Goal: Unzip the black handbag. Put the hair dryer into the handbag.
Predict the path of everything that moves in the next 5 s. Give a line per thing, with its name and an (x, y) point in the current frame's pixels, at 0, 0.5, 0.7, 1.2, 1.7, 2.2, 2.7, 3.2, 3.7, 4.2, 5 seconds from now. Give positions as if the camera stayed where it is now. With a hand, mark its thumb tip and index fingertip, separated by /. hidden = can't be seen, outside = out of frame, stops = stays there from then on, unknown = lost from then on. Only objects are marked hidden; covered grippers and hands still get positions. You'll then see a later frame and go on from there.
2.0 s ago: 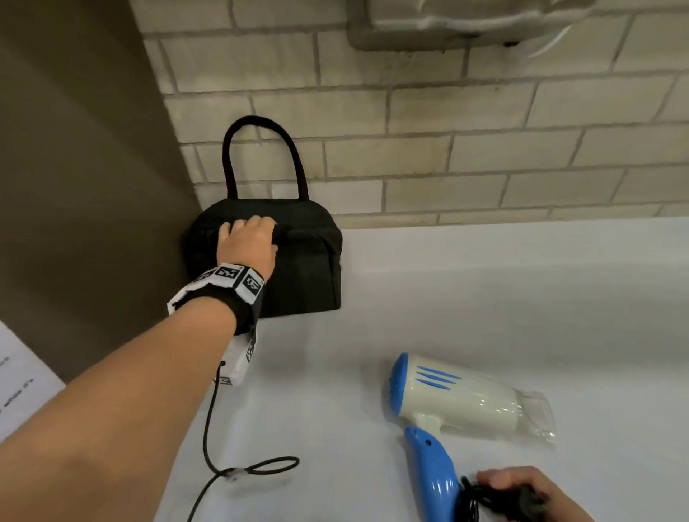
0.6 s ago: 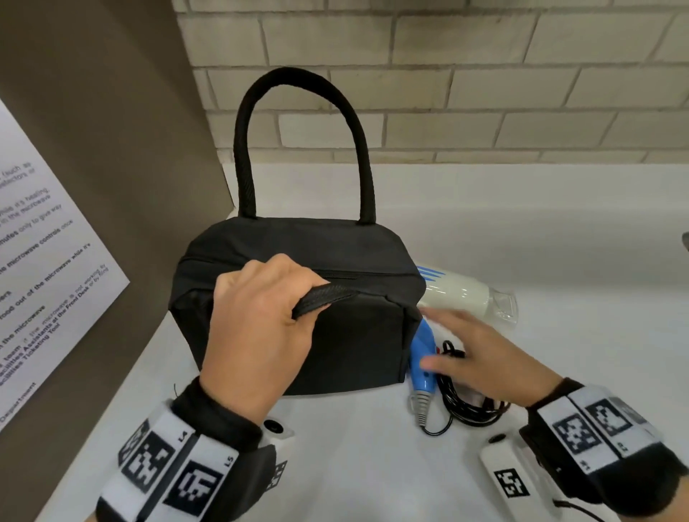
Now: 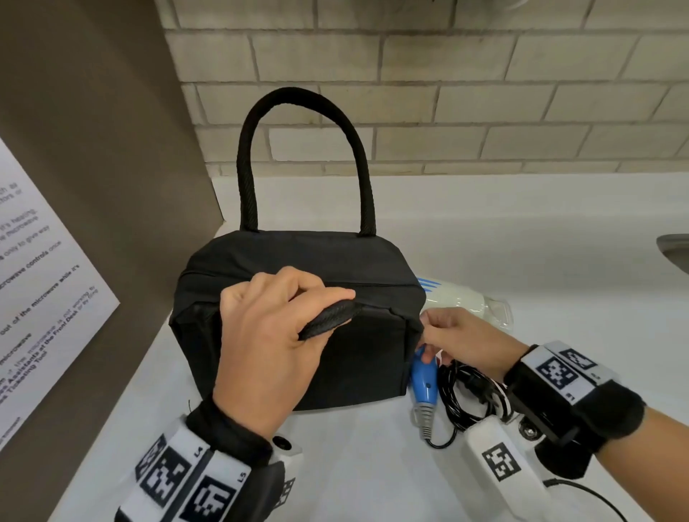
white and blue hair dryer with cord: (441, 312) (441, 312) (441, 312) (441, 312) (441, 312) (441, 312) (441, 312) (441, 312) (442, 320) (446, 319) (507, 261)
left hand: (346, 317)/(353, 289) (338, 310)/(348, 287) (345, 306)/(362, 290) (350, 267)/(346, 240) (346, 256)/(350, 250) (197, 243)/(198, 252) (170, 310)/(178, 296) (370, 451)/(365, 457) (441, 398)/(419, 401) (446, 407)/(437, 400) (417, 402)/(427, 383)
right hand: (417, 336)/(419, 344) (433, 288)/(433, 300) (403, 259)/(401, 276) (337, 249)/(345, 260) (347, 292)/(339, 264) (357, 289)/(354, 291) (377, 255)/(363, 248) (478, 374)/(483, 370) (463, 369)/(477, 363) (427, 347)/(424, 328) (485, 320)/(497, 302)

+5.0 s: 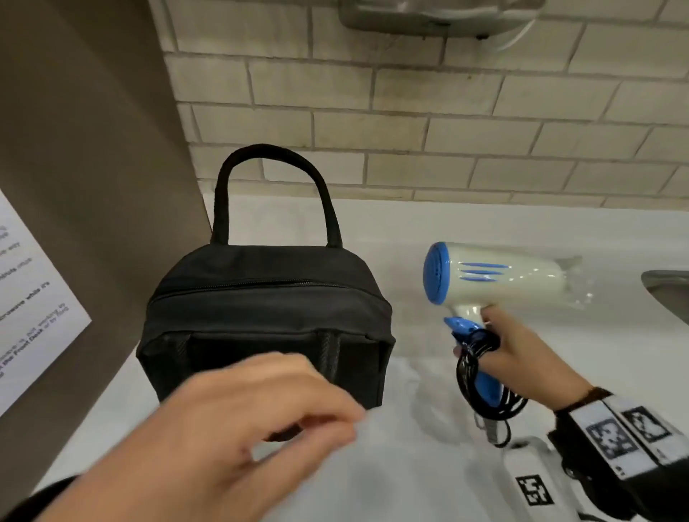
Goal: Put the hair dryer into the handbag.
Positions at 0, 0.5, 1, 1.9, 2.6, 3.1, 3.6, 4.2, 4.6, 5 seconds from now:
black handbag: (267, 328) (269, 347) (270, 362) (274, 345) (276, 346) (276, 346) (276, 346) (276, 346) (283, 353) (287, 351)
white and blue hair dryer with cord: (484, 295) (257, 139) (221, 236) (227, 316) (229, 329) (234, 333) (236, 340) (252, 335) (246, 317) hidden
left hand: (367, 454)/(382, 430) (235, 367)/(255, 308) (241, 383)/(240, 371) (305, 423)/(270, 373) (232, 316)/(232, 269) (237, 311)/(239, 264) (238, 328)/(235, 255) (264, 310)/(262, 319) (283, 466)/(275, 409) (301, 323)/(303, 335)
right hand: (462, 353)/(474, 336) (284, 240)/(290, 189) (282, 291)/(246, 245) (297, 351)/(289, 338) (308, 312)/(279, 307) (298, 318)/(266, 316) (317, 324)/(291, 318) (310, 332)/(285, 323) (310, 333)/(288, 319) (311, 333)/(306, 342)

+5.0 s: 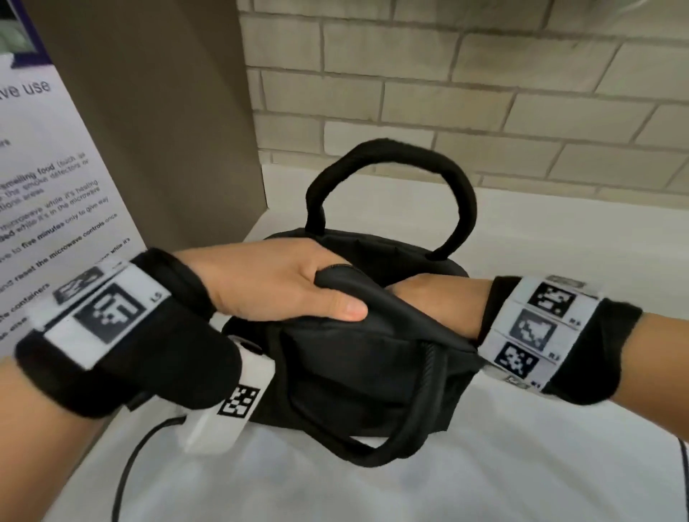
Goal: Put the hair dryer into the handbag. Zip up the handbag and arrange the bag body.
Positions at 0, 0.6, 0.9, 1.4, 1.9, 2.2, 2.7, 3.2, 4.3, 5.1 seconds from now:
black handbag: (353, 336) (345, 339) (351, 339) (352, 329) (351, 321) (353, 324) (350, 324) (343, 325) (347, 327) (333, 323)
left hand: (382, 311)/(382, 324) (280, 206)/(279, 207) (269, 290)/(296, 240) (286, 242)/(309, 212) (277, 244)/(294, 216) (206, 301)/(216, 246) (228, 302)/(268, 293) (245, 336)/(250, 340) (225, 239)/(227, 263) (239, 242)/(242, 258)
right hand: (374, 319)/(367, 327) (395, 327)/(394, 341) (426, 311)/(399, 283) (432, 306)/(402, 248) (410, 265)/(392, 226) (510, 321)/(496, 319) (442, 359)/(432, 313) (305, 368)/(267, 235) (256, 342)/(232, 268) (236, 270)/(235, 267)

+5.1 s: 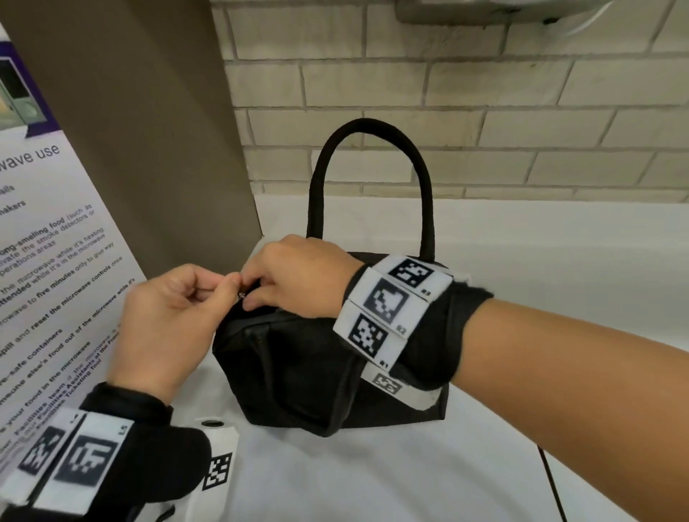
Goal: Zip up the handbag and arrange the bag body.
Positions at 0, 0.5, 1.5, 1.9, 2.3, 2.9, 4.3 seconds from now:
black handbag: (334, 342) (334, 340) (353, 352) (374, 354) (377, 371) (391, 383) (366, 336)
left hand: (239, 274)/(243, 289) (244, 317)/(253, 292) (261, 331)/(261, 322) (277, 348)/(282, 329) (286, 358)/(281, 358) (313, 363)/(303, 365) (444, 304)/(450, 295)
right hand: (238, 300)/(236, 297) (246, 282)/(236, 282) (293, 280)/(301, 280) (342, 310)/(380, 357) (332, 284)/(364, 318) (325, 287)/(346, 302) (491, 322)/(496, 336)

